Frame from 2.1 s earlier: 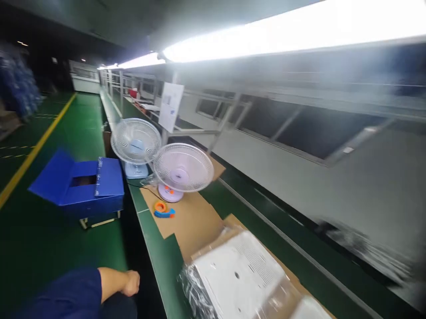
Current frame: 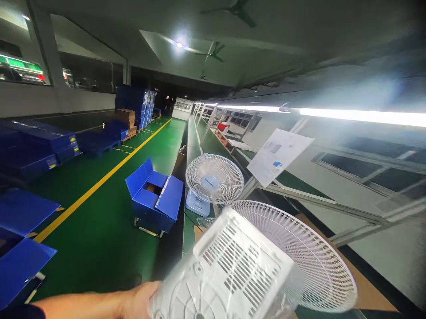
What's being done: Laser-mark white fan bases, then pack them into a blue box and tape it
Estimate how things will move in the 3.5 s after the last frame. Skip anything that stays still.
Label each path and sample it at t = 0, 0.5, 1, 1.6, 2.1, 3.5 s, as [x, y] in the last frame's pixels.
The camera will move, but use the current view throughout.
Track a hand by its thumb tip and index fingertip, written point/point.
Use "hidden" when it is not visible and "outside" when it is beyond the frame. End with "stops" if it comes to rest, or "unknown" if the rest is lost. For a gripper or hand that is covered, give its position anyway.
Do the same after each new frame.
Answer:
white fan base in plastic bag: [223, 279] [164, 206] [145, 187] [155, 183] [159, 185] [168, 175]
blue plastic box with flaps: [155, 198] [155, 198] [155, 198] [165, 192] [166, 189] [168, 192]
left hand: outside/[171, 305] [151, 221]/[154, 221] [139, 188]/[138, 193] [154, 178]/[150, 183] [156, 182]/[155, 186] [163, 173]/[161, 176]

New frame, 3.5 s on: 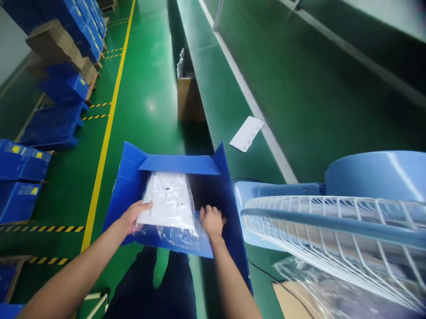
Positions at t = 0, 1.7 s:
white fan base in plastic bag: [167, 203] [188, 217]
blue plastic box with flaps: [183, 206] [173, 213]
left hand: [154, 205]/[156, 203] [184, 261]/[187, 251]
right hand: [204, 209]/[205, 213] [224, 266]/[223, 252]

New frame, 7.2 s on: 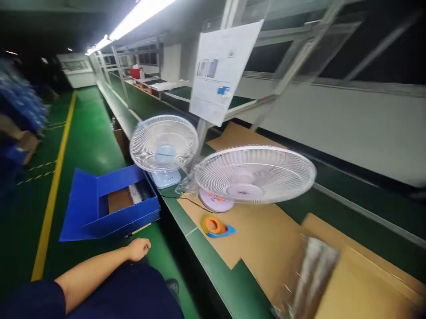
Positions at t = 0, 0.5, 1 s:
white fan base in plastic bag: [311, 276] [212, 240] [133, 210]
left hand: [146, 253]/[150, 252] outside [139, 255]/[155, 247]

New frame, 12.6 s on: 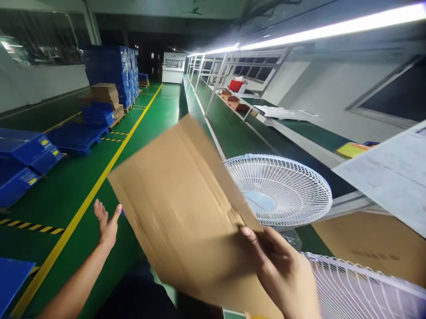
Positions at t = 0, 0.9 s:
brown cardboard sheet: [193, 217] [162, 203]
left hand: [121, 204]/[101, 198] [129, 183]/[127, 181]
right hand: [245, 234]/[253, 245] [192, 216]/[194, 210]

